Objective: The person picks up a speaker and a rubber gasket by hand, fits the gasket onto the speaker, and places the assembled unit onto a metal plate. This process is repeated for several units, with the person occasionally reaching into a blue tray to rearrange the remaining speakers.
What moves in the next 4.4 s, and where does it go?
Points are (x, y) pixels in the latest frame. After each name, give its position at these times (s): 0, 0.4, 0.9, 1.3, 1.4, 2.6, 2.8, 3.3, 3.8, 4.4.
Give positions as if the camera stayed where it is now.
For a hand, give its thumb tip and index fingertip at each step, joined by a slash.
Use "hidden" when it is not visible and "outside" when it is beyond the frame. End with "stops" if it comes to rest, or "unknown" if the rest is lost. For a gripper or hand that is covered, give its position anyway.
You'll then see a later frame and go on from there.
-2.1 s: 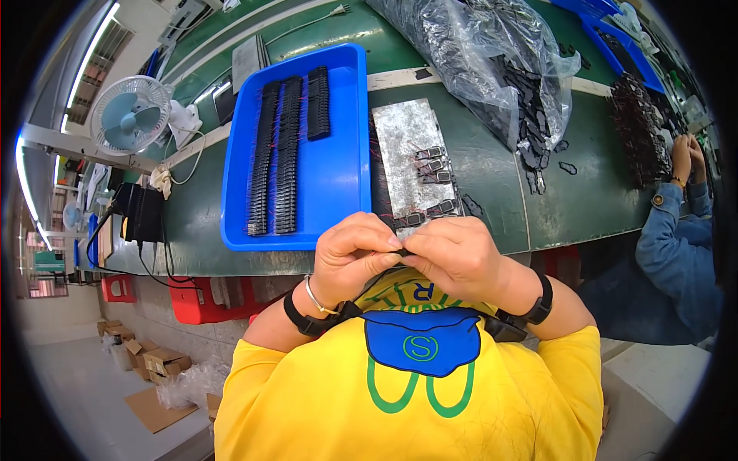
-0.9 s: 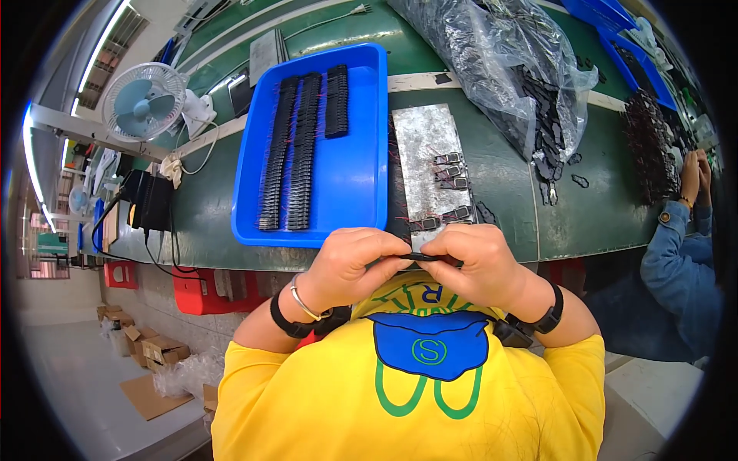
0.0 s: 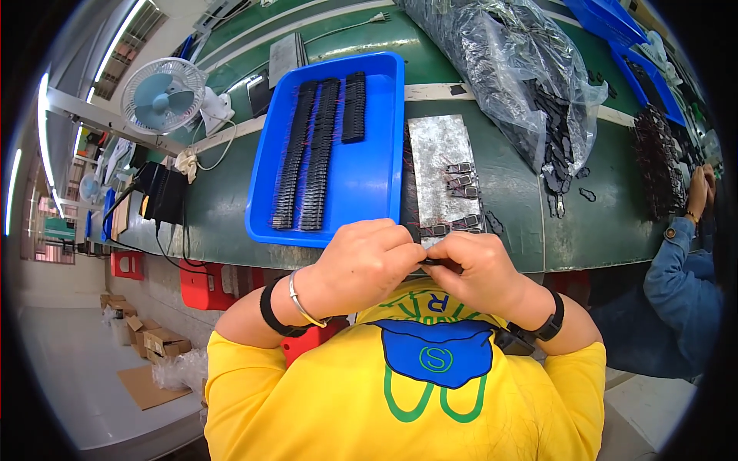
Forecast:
black speaker with fitted gasket: (429, 260) (352, 153) (351, 143) stops
small black wired speaker: (436, 230) (436, 230) (436, 230) (436, 230) (437, 232) (445, 244) (445, 242) (443, 239) (439, 238) (445, 235)
left hand: (411, 266)/(419, 255) (347, 159)/(349, 151) (346, 147)/(344, 140) (339, 147)/(336, 132) (357, 168)/(353, 152) (428, 248)/(432, 234) (435, 250)/(439, 235) (437, 251)/(444, 244) (427, 246)/(427, 232) (438, 235)/(438, 225)
right hand: (430, 266)/(430, 255) (463, 257)/(464, 241) (510, 262)/(513, 252) (466, 244)/(469, 232) (447, 247)/(448, 230) (449, 257)/(454, 236) (451, 256)/(457, 236) (450, 255)/(452, 233) (446, 257)/(451, 237) (455, 252)/(459, 237)

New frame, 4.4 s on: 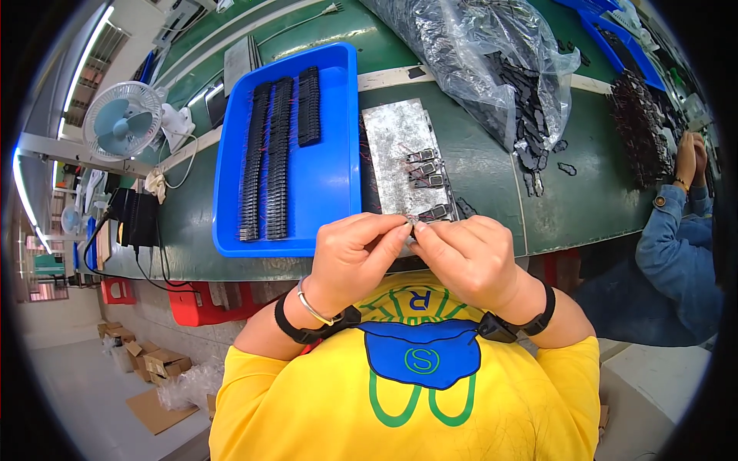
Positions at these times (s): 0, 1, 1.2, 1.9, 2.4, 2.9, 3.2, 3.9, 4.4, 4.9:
small black wired speaker: (412, 230) (437, 223) (440, 222) (416, 229) (398, 234) (396, 233) (408, 228) (421, 234) stops
black rubber gasket: (466, 207) (466, 207) (466, 208) (465, 212) (484, 193) (482, 190) (496, 189) (423, 239) stops
left hand: (404, 231)/(403, 220) (408, 213)/(415, 216) (408, 213)/(416, 215) unknown
right hand: (425, 247)/(426, 231) (433, 235)/(448, 207) (443, 235)/(458, 205) (472, 221)/(476, 208) (499, 200)/(498, 195) (492, 198)/(493, 186) (496, 205)/(500, 191) (439, 247)/(434, 227) unknown

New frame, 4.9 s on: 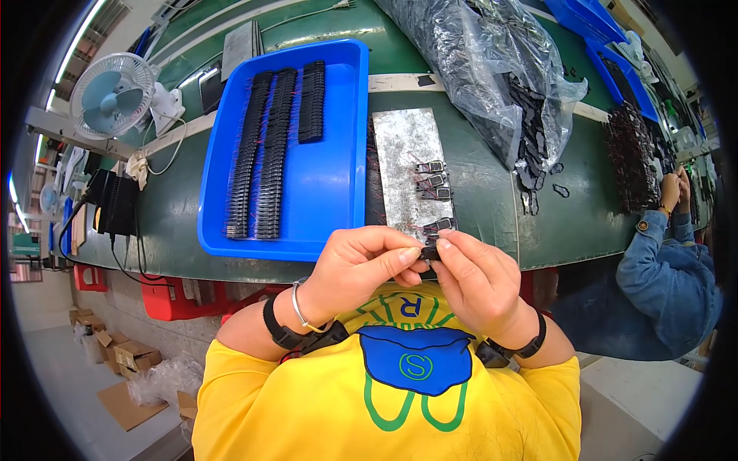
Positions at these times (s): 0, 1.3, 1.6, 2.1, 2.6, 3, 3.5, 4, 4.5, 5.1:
small black wired speaker: (429, 251) (428, 259) (416, 254) (419, 249) (419, 234) (416, 237) (421, 248) (429, 230) (417, 237) (418, 235)
left hand: (407, 251)/(419, 250) (414, 275)/(421, 260) (409, 269)/(407, 253) (401, 258)/(399, 243) (403, 242)/(399, 228) (406, 243)/(406, 235) (401, 242)/(410, 245) (395, 218)/(403, 219) (396, 236)/(404, 232) (395, 237)/(398, 222)
right hand: (442, 259)/(443, 242) (444, 262)/(442, 247) (434, 259)/(433, 242) (427, 266)/(427, 237) (424, 257)/(428, 225) (430, 251)/(432, 235) (443, 259)/(438, 246) (450, 252)/(457, 231) (431, 254)/(432, 236) (423, 274)/(426, 247)

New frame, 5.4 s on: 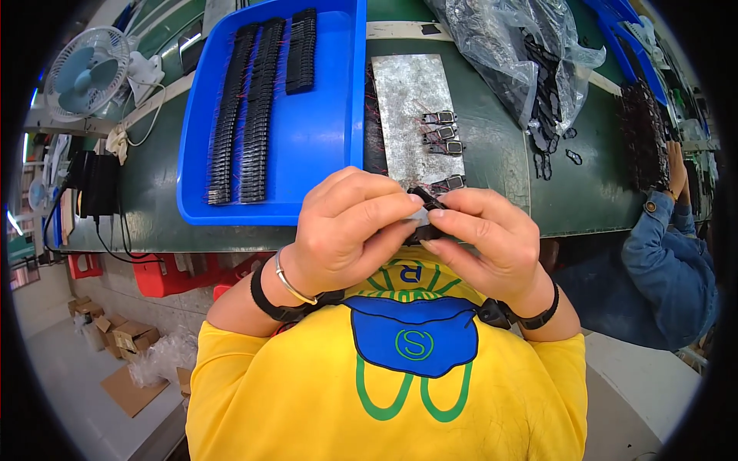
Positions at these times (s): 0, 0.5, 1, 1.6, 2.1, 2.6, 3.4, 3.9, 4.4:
small black wired speaker: (427, 199) (426, 205) (421, 211) (417, 218) (416, 227) (418, 226) (414, 226) (415, 229) (417, 223)
black rubber gasket: (426, 233) (423, 238) (423, 243) (420, 252) (418, 256) (420, 254) (418, 257) (416, 258) (425, 250)
left hand: (401, 210)/(415, 200) (407, 225)/(419, 208) (399, 227)/(428, 219) (403, 237)/(419, 227) (394, 237)/(413, 234) (402, 241)/(409, 229) (389, 226)/(390, 222) (386, 220)/(385, 210) (387, 214)/(397, 214)
right hand: (432, 244)/(438, 214) (429, 251)/(435, 222) (426, 256)/(433, 227) (424, 267)/(429, 235) (421, 273)/(426, 240) (423, 269)/(426, 237) (420, 269)/(424, 240) (420, 265)/(423, 243) (425, 258)/(432, 234)

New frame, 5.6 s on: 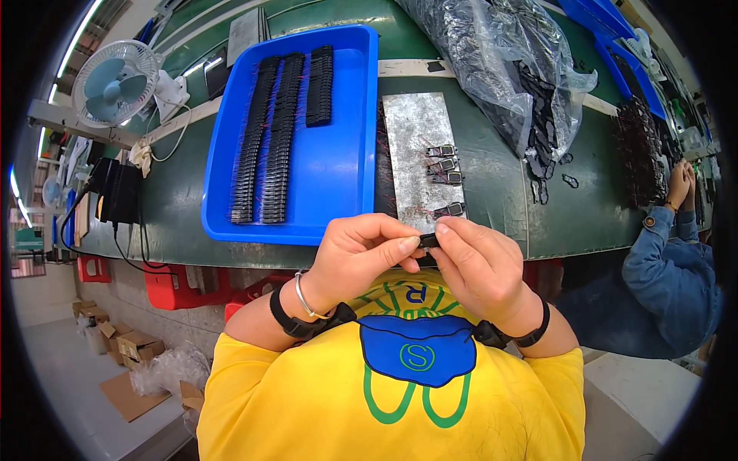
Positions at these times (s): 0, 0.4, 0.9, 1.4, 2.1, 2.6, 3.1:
small black wired speaker: (428, 240) (420, 245) (421, 258) (421, 258) (421, 260) (422, 230) (424, 230)
black rubber gasket: (430, 243) (421, 246) (422, 259) (422, 259) (422, 261) (422, 230) (424, 230)
left hand: (406, 244)/(414, 238) (409, 258)/(408, 247) (410, 269)/(402, 254) (410, 265)/(406, 252) (409, 267)/(413, 255) (419, 243)/(431, 218) (419, 243)/(430, 221)
right hand: (441, 246)/(443, 228) (436, 253)/(436, 235) (425, 274)/(432, 250) (428, 271)/(438, 255) (427, 266)/(433, 258) (437, 240)/(441, 231) (443, 240)/(445, 229)

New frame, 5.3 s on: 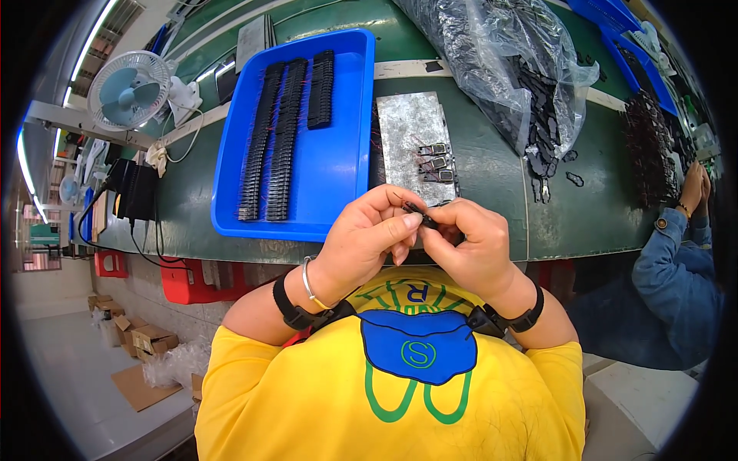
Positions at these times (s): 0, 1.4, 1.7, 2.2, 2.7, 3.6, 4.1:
small black wired speaker: (420, 216) (417, 221) (416, 225) (409, 247) (403, 241) stops
black rubber gasket: (420, 216) (417, 221) (416, 225) (409, 247) (403, 241) stops
left hand: (413, 214)/(420, 203) (400, 231)/(405, 191) (404, 236)/(410, 205) (406, 257)/(410, 239) (398, 256)/(398, 238) (391, 256)/(392, 232) (388, 252)/(384, 240)
right hand: (425, 226)/(429, 217) (424, 236)/(426, 226) (425, 238)/(426, 225) (419, 254)/(426, 245) (414, 250)/(416, 239) (411, 246)/(413, 237) (402, 250)/(406, 235)

